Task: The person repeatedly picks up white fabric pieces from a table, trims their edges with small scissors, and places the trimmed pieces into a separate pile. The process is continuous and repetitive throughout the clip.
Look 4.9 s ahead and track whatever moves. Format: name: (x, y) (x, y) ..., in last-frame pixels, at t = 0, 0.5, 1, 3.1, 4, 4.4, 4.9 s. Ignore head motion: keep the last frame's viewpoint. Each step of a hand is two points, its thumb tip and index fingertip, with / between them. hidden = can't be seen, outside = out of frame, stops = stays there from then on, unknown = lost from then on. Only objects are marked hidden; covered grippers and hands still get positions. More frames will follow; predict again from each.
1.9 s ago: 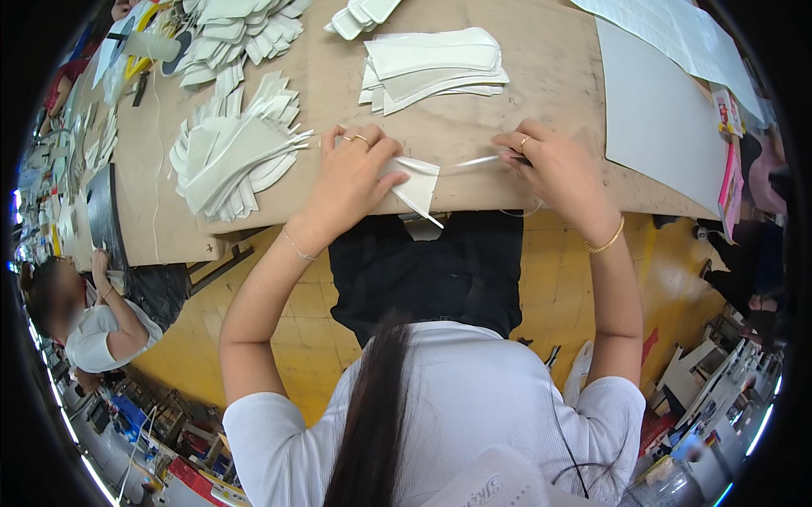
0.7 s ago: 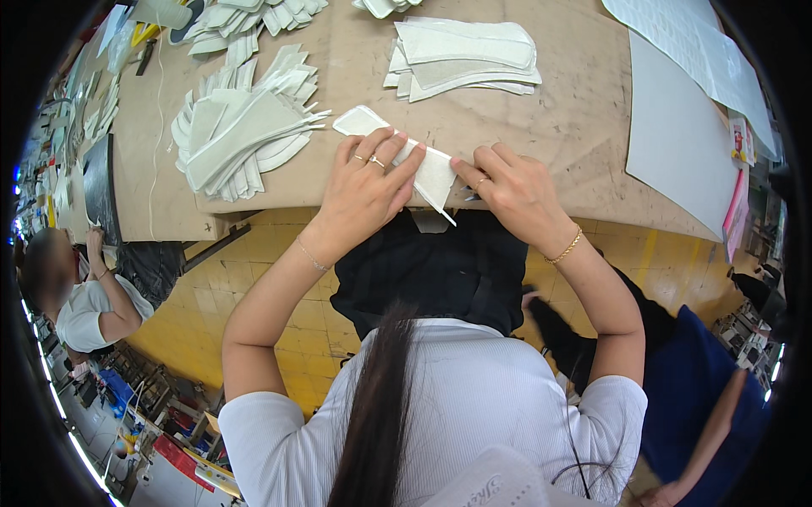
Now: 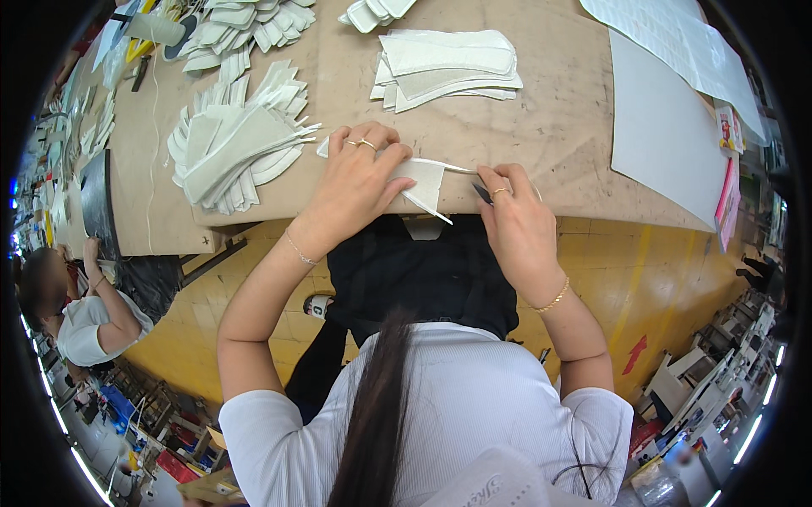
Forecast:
white fabric piece: (401, 171) (402, 177) (230, 148) (240, 146) stops
white fabric piece: (445, 53) (445, 53) (445, 53) (446, 180) (420, 183) stops
small black scissors: (483, 193) (519, 141) (550, 93) hidden (403, 132) (399, 135) (455, 155)
thin white tape strip: (464, 170) (454, 166) (543, 172) hidden (383, 155) (382, 150) (408, 159)
left hand: (405, 182)/(407, 155) (405, 177)/(402, 161) (245, 130)/(233, 119) (420, 172)/(428, 149) (401, 200)/(393, 178) (401, 198)/(393, 177) (397, 195)/(388, 163)
right hand: (486, 202)/(488, 171) (480, 171)/(471, 143) (528, 88)/(534, 66) unknown

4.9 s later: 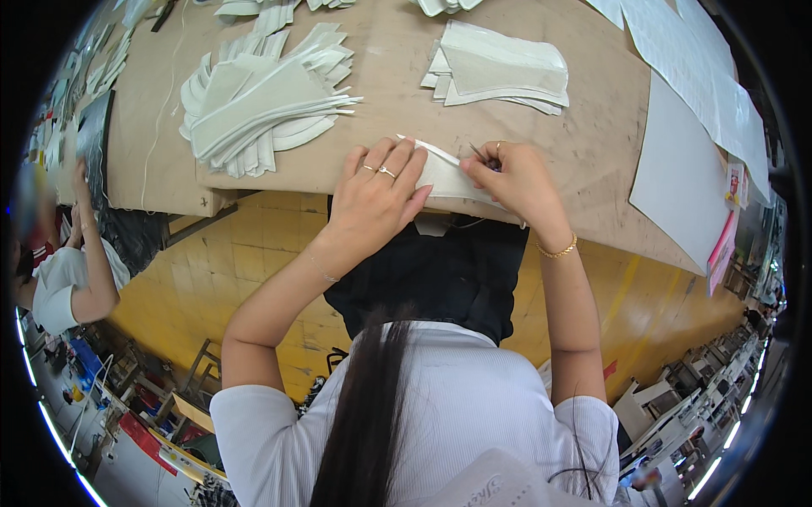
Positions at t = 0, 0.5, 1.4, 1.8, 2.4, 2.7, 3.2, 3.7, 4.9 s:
white fabric piece: (450, 179) (446, 176) (461, 183) (459, 183) (462, 183) (459, 184) (458, 192) (464, 206) (471, 204)
small black scissors: (487, 158) (474, 156) (544, 197) (543, 186) (536, 180) (552, 183) (549, 184) (529, 216) hidden
thin white tape strip: (440, 152) (444, 154) (493, 184) (499, 182) (504, 183) (520, 187) stops
left hand: (422, 187)/(420, 153) (422, 188)/(424, 148) (437, 193)/(457, 163) (456, 208)/(472, 176) (478, 221)/(494, 182) (497, 225)/(509, 186) (498, 221)/(526, 188) (482, 196)/(516, 178) (517, 162)/(517, 154)
right hand: (462, 162)/(479, 174) (463, 163)/(476, 167) (519, 195)/(528, 204) (521, 188)/(534, 190) (521, 186)/(536, 188) (530, 189)/(548, 193) (536, 188)/(544, 183) (524, 217)/(528, 193) (517, 230)/(519, 198)

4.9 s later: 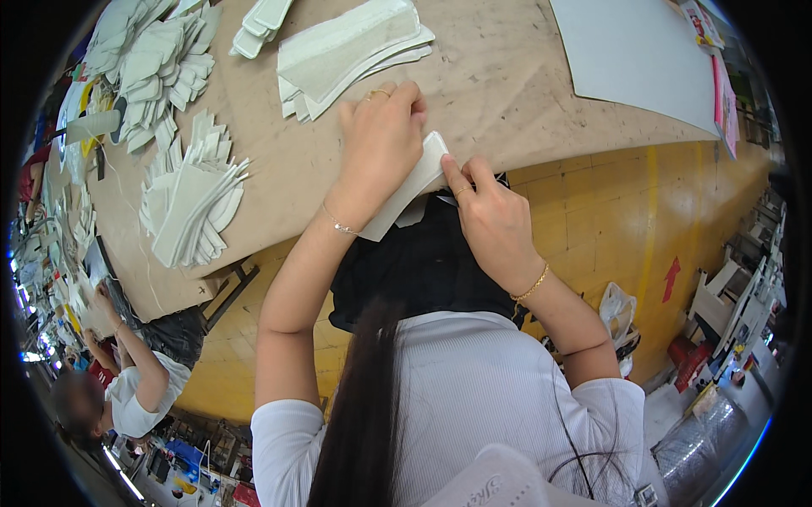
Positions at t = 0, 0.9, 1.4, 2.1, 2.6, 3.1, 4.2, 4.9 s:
white fabric piece: (403, 188) (389, 180) (384, 185) (389, 177) (388, 143) (385, 139) (372, 136) (371, 134)
small black scissors: hidden (441, 178) (414, 198) (416, 164) (418, 142) (421, 138) (428, 131) (430, 129)
thin white tape strip: (443, 146) (387, 151) (378, 155) (386, 151) (376, 125) (385, 128) stops
left hand: (426, 123)/(422, 115) (362, 166)/(358, 141) (355, 166)/(359, 135) (355, 165)/(353, 134) (362, 137)/(345, 118) (382, 159)/(379, 133) (380, 154)/(371, 125) (381, 155)/(372, 125)
right hand: (463, 189)/(446, 157) (415, 179)/(411, 161) (411, 201)/(389, 172) (435, 191)/(395, 164) (419, 146)/(386, 132) (420, 140)/(386, 124) (416, 137)/(392, 123) (416, 137)/(394, 123)

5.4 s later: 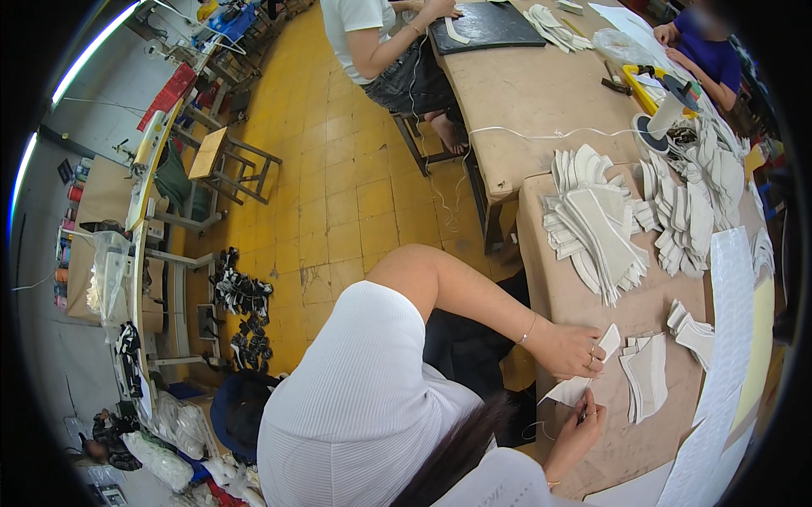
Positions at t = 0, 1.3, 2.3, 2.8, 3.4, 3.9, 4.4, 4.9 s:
white fabric piece: (586, 373) (558, 358) (554, 350) (556, 350) (556, 348) (558, 350) (558, 347) (551, 321)
small black scissors: (582, 413) (559, 411) (552, 406) (543, 425) (543, 426) (543, 424) (544, 422) (581, 425)
thin white tape strip: (590, 384) (578, 383) (575, 381) (567, 395) (567, 395) (566, 398) (564, 398) (588, 401)
left hand: (567, 376)/(591, 373) (557, 364)/(588, 368) (553, 361)/(577, 372) (549, 377)/(574, 376) (555, 375)/(579, 378) (544, 384)/(563, 391) (545, 383)/(568, 391) (572, 370)/(587, 364)
right hand: (579, 404)/(589, 391) (555, 412)/(574, 394) (557, 408)/(573, 396) (549, 428)/(562, 407) (549, 428)/(563, 409) (548, 427)/(562, 410) (553, 429)/(565, 406) (574, 426)/(597, 422)

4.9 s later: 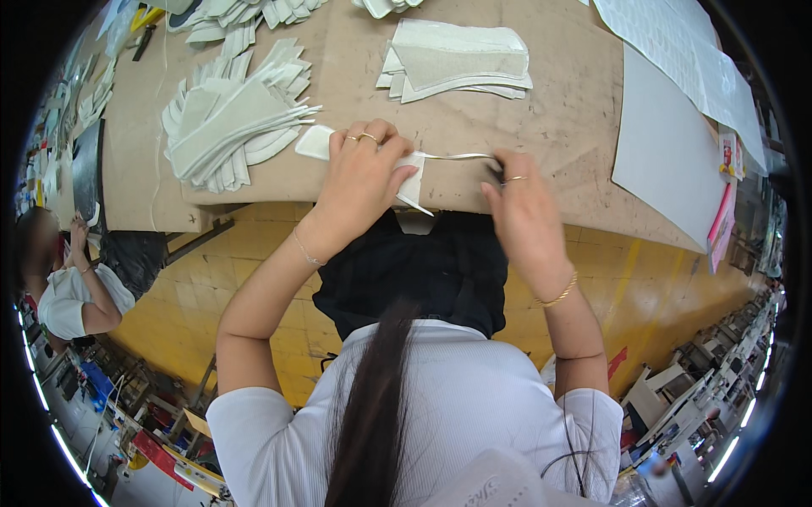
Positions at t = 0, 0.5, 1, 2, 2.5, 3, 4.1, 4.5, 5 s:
white fabric piece: (365, 158) (366, 164) (354, 178) (231, 121) stops
white fabric piece: (459, 56) (459, 56) (459, 56) (459, 56) (459, 56) (459, 56) (472, 58) (469, 106) (457, 179)
small black scissors: (495, 175) (447, 163) (499, 158) (585, 129) (580, 133) (591, 140) (578, 181) (601, 189) (695, 247)
thin white tape strip: (462, 156) (435, 157) (465, 156) (550, 180) (548, 185) (553, 187) (552, 166) (578, 169) (618, 236)
left hand: (409, 169)/(407, 148) (413, 171)/(415, 150) (400, 175)/(405, 158) (429, 48)/(419, 37) (476, 57)/(464, 41) (481, 46)/(478, 38) (443, 79)/(440, 64) (428, 90)/(436, 84) (422, 166)/(430, 143)
right hand: (492, 184)/(500, 151) (463, 177)/(456, 155) (481, 164)/(490, 142) (564, 118)/(562, 117) (558, 122)/(557, 123) (568, 126)/(567, 128) (556, 159)/(558, 161) (583, 161)/(581, 161) (695, 233)/(690, 227)

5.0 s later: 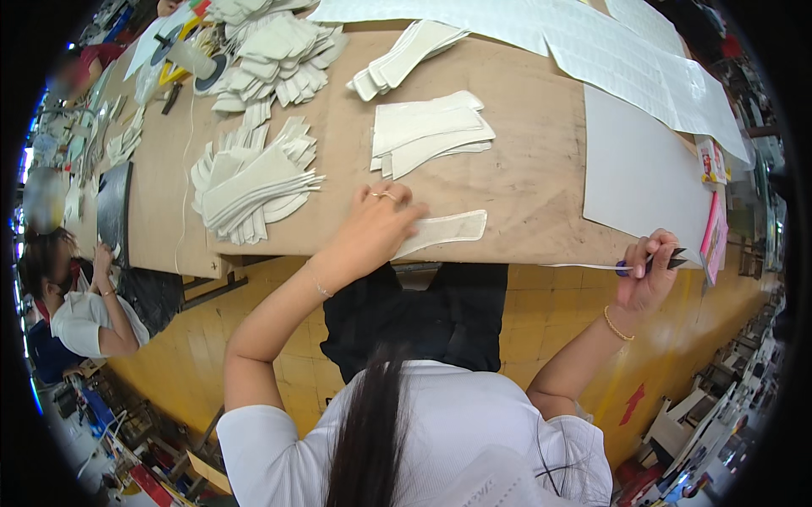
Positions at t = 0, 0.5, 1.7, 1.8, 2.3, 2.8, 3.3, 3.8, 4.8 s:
white fabric piece: (434, 231) (408, 236) (404, 233) (405, 232) (411, 232) (425, 230) (425, 228) (426, 230) (432, 229)
small black scissors: (667, 259) (414, 207) (459, 211) (457, 210) (448, 211) (499, 216) (491, 210) (486, 208) (507, 206)
thin white tape strip: (590, 266) (386, 220) (415, 221) (416, 221) (422, 223) (450, 223) (454, 221) (462, 220) (483, 215)
left hand: (412, 224)/(418, 204) (397, 263)/(393, 237) (400, 256)/(390, 222) (404, 253)/(391, 219) (410, 257)/(410, 225) (429, 257)/(424, 224) (440, 264)/(436, 226) (470, 263)/(460, 217) (475, 261)/(479, 215)
right hand: (664, 246)/(659, 241) (395, 216)/(410, 222) (437, 221)/(459, 223) (436, 220)/(460, 223) (434, 222)/(452, 220) (469, 223)/(485, 224) (472, 218)/(488, 220) (471, 218)/(487, 212) (493, 212)/(505, 211)

